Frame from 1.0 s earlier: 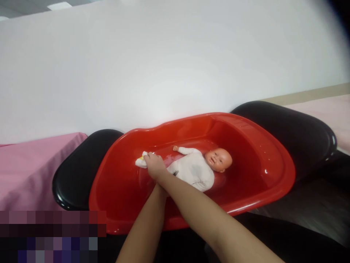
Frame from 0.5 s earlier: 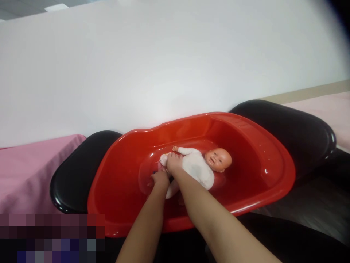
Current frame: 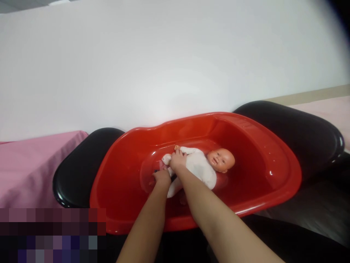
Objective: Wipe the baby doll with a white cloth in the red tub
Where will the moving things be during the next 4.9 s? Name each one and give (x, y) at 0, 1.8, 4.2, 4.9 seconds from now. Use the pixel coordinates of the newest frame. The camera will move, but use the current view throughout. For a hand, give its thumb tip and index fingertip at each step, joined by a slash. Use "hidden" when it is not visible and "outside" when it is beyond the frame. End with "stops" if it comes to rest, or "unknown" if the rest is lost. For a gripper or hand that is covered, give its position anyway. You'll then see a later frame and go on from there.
white cloth with yellow print: (167, 159) (177, 156) (184, 158) (194, 146)
right hand: (171, 161)/(173, 155) (181, 162)/(179, 159) (187, 145)/(186, 144) (191, 155)/(190, 151)

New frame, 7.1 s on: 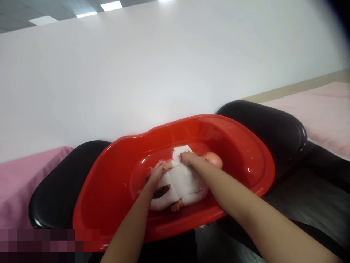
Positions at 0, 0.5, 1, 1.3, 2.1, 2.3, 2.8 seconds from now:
white cloth with yellow print: (180, 152) (181, 152) (177, 152) (174, 152) (174, 146) (160, 153) (170, 156)

